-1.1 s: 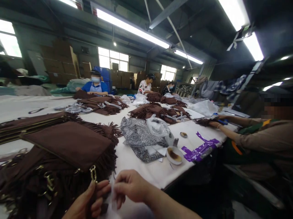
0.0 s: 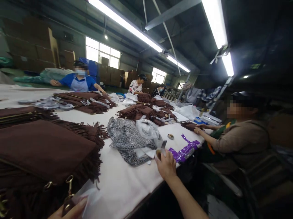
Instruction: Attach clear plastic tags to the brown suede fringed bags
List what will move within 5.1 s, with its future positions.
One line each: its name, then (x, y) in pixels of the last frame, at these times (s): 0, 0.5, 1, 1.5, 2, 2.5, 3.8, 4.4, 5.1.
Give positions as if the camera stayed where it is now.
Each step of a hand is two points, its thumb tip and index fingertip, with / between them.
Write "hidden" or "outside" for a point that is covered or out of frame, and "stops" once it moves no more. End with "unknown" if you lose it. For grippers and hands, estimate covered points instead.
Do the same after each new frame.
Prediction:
brown suede fringed bag with wrist strap: (37, 155) (38, 155) (37, 156) (27, 162) (33, 160) (31, 162) (26, 163) (35, 161) (40, 158)
long clear plastic sleeve: (84, 208) (83, 217) (87, 216) outside outside outside outside outside outside
right hand: (155, 159)/(157, 156) (143, 165)/(145, 168) (85, 202)/(90, 208) outside outside outside outside (67, 212)/(74, 216) (71, 195)/(72, 197)

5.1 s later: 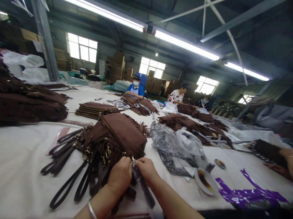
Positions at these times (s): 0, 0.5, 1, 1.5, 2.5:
long clear plastic sleeve: (144, 189) (138, 185) (138, 179) (130, 182) (126, 194)
left hand: (130, 163)/(132, 168) (130, 161)/(128, 168) (141, 173)/(141, 176) (136, 172)/(137, 180) (136, 168)/(134, 178)
right hand: (135, 162)/(135, 164) (133, 155)/(136, 156) (135, 151)/(137, 155) (137, 150)/(138, 155) (133, 153)/(132, 160)

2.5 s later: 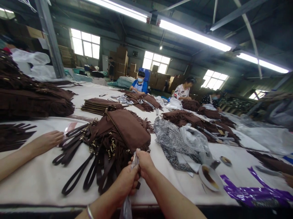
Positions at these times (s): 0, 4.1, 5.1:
long clear plastic sleeve: (130, 186) (137, 160) (130, 167)
left hand: (140, 162)/(138, 172) (140, 162)/(137, 171) (130, 171)/(129, 168)
right hand: (136, 147)/(136, 154) (213, 163)/(212, 167) (133, 166)/(134, 172)

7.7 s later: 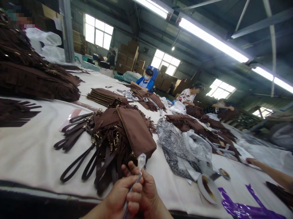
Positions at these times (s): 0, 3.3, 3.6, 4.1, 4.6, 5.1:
long clear plastic sleeve: (136, 181) (150, 188) stops
small clear plastic sleeve: hidden (172, 159) (153, 169) (149, 164) (150, 164) (149, 178)
left hand: (140, 176)/(139, 181) (148, 160)/(148, 162) (147, 162)/(148, 166) (147, 164)/(147, 168) (147, 163)/(145, 168) (147, 158)/(143, 162)
right hand: (139, 168)/(132, 170) (175, 157)/(174, 161) (155, 170)/(155, 173) (153, 159)/(152, 164) (154, 161)/(153, 170) (151, 177)/(154, 185)

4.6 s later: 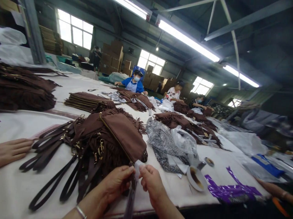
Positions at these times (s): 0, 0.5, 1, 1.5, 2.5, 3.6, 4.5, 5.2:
small clear plastic sleeve: (139, 168) (138, 183) (137, 186) (135, 190) (129, 190) (124, 181) (131, 165) (126, 174)
left hand: (135, 168)/(134, 174) (134, 164)/(130, 168) (137, 164)/(133, 170) (136, 165)/(131, 172) (129, 177)/(124, 185) (129, 164)/(127, 175) (137, 165)/(132, 171) (130, 166)/(128, 176)
right hand: (141, 165)/(141, 174) (141, 182)/(144, 190) (137, 188)/(139, 195) (136, 191)/(138, 199) (129, 173)/(131, 183) (129, 169)/(130, 177) (137, 165)/(136, 159) (133, 171)/(129, 172)

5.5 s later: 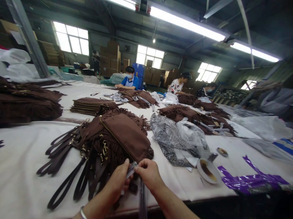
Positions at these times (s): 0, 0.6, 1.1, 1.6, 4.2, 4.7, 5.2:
left hand: (130, 158)/(133, 171) (133, 162)/(132, 172) stops
right hand: (136, 169)/(138, 170) (132, 169)/(129, 167) (137, 167)/(139, 169) (135, 168)/(134, 172) unknown

